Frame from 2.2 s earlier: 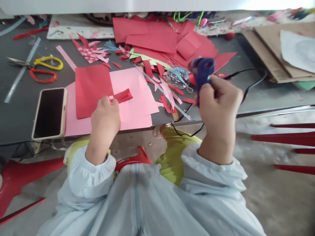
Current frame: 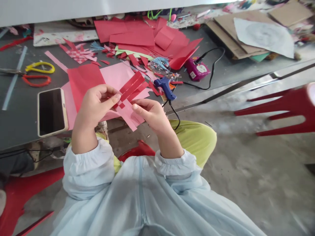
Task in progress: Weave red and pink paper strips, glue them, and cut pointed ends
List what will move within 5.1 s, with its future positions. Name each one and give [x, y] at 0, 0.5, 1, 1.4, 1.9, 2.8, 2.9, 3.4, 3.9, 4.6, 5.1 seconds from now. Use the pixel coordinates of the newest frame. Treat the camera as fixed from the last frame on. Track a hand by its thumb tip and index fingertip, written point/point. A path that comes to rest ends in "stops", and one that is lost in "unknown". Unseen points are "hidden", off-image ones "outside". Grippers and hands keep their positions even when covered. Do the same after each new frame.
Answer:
woven red and pink paper strips: [125, 100] [128, 104] [124, 110] [129, 111] [132, 113] [130, 115] [127, 115] [126, 114] [132, 126] [128, 128] [127, 105]
left hand: [121, 97]/[119, 97] [127, 105]/[120, 107] [124, 111]/[116, 111] [128, 114]/[121, 114] [129, 115]/[123, 116] [128, 116]/[121, 117] [125, 115]/[119, 116] [125, 115]/[118, 115] [128, 127]/[124, 127] [125, 126]/[123, 126] [125, 104]/[118, 103]
right hand: [129, 105]/[128, 107] [151, 101]/[149, 103] [151, 103]/[152, 107] [133, 113]/[131, 112] [143, 101]/[143, 106] [151, 97]/[151, 101] [157, 95]/[156, 98] [172, 91]/[170, 95] [140, 105]/[133, 115] [137, 116]/[137, 121] [140, 111]/[135, 113]

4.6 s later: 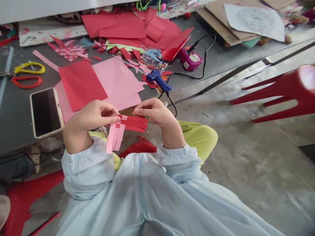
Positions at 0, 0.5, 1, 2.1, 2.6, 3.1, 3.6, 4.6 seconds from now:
woven red and pink paper strips: [124, 123] [120, 100] [124, 103] [125, 104] [124, 101] [125, 101] [126, 104] [126, 101]
left hand: [121, 121]/[119, 122] [118, 98]/[112, 98] [125, 102]/[116, 100] [127, 103]/[118, 100] [124, 99]/[117, 99] [127, 100]/[117, 99] [128, 101]/[121, 101] [127, 100]/[119, 99]
right hand: [132, 111]/[133, 115] [135, 104]/[130, 107] [116, 111]/[128, 120] [121, 117]/[123, 113] [126, 113]/[122, 112] [121, 123]/[125, 122] [122, 106]/[122, 105] [126, 115]/[122, 115]

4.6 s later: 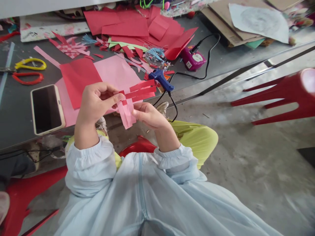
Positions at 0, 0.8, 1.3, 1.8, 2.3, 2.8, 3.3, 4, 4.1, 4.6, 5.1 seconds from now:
woven red and pink paper strips: [127, 99] [127, 98] [128, 100] [122, 92] [121, 94] [123, 94] [133, 93] [131, 97] [127, 99] [124, 102] [129, 98]
left hand: [129, 99]/[121, 97] [126, 97]/[118, 95] [128, 96]/[120, 96] [119, 90]/[112, 89] [120, 90]/[112, 90] [121, 89]/[115, 90] [135, 104]/[135, 99] [131, 95]/[123, 99] [125, 91]/[118, 99] [114, 82]/[111, 96] [130, 97]/[119, 106]
right hand: [128, 113]/[123, 113] [125, 126]/[126, 123] [122, 114]/[128, 120] [129, 122]/[128, 118] [128, 132]/[129, 130] [137, 104]/[136, 111] [136, 93]/[134, 104] [133, 99]/[133, 108] [131, 102]/[131, 110] [129, 105]/[131, 115] [134, 103]/[133, 113]

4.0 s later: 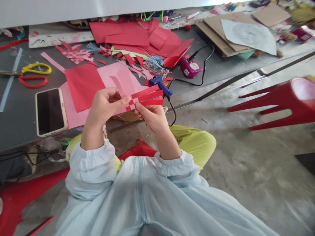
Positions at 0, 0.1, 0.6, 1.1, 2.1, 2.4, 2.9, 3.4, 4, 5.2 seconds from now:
woven red and pink paper strips: [133, 101] [129, 103] [127, 105] [131, 102] [133, 105] [134, 105] [135, 104] [132, 100] [130, 97] [98, 93]
left hand: [133, 99]/[126, 102] [128, 95]/[121, 103] [117, 86]/[114, 100] [133, 101]/[122, 109] [137, 106]/[130, 111] [138, 110]/[130, 111] [134, 106]/[129, 109] [135, 103]/[126, 108] [131, 99]/[125, 104] [100, 97]/[97, 106]
right hand: [135, 103]/[135, 111] [133, 105]/[133, 113] [131, 108]/[132, 118] [136, 106]/[134, 116] [135, 107]/[139, 110] [136, 105]/[143, 109] [137, 104]/[143, 114] [135, 106]/[138, 114] [139, 103]/[139, 112] [131, 107]/[130, 113]

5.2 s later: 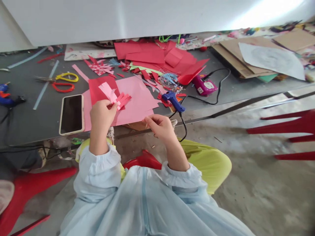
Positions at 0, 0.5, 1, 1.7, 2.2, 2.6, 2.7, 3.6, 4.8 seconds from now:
woven red and pink paper strips: [116, 101] [107, 106] [108, 111] [107, 115] [108, 114] [110, 109] [107, 107] [121, 98] [134, 99]
scissors with red and yellow handles: [59, 81] [59, 81] [59, 81] [61, 89] [59, 80] [69, 68] [76, 63] [154, 137] [157, 138]
left hand: [116, 105]/[112, 113] [107, 110]/[106, 118] [105, 117]/[109, 122] [103, 121]/[108, 126] [104, 120]/[109, 125] [105, 115]/[110, 118] [105, 113]/[108, 117] [121, 100]/[119, 103] [131, 102]/[130, 104]
right hand: [144, 117]/[142, 123] [108, 86]/[111, 93] [81, 83]/[78, 82] [76, 92]/[70, 84] [66, 83]/[71, 78] [80, 76]/[84, 75] [89, 69]/[91, 68] [160, 156]/[146, 144] [162, 157]/[147, 142]

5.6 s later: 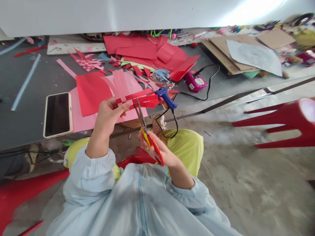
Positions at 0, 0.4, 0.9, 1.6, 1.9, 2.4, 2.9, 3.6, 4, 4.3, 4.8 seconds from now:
woven red and pink paper strips: [126, 99] [123, 98] [124, 98] [120, 97] [125, 98] [129, 104] [129, 105] stops
scissors with red and yellow handles: [148, 136] [147, 137] [147, 136] [147, 134] [146, 133] [145, 132] stops
left hand: [132, 102]/[127, 106] [129, 100]/[125, 102] [131, 101]/[125, 107] [131, 102]/[121, 112] [132, 103]/[126, 108] [139, 109]/[131, 114] [138, 110]/[132, 113] [137, 111]/[131, 113] [136, 111]/[131, 114] stops
right hand: [148, 147]/[138, 139] [147, 148]/[139, 140] [146, 144]/[139, 138] [147, 141]/[139, 136] [146, 141]/[138, 136] [145, 143]/[137, 137] [145, 144]/[133, 136] [143, 141]/[134, 139] stops

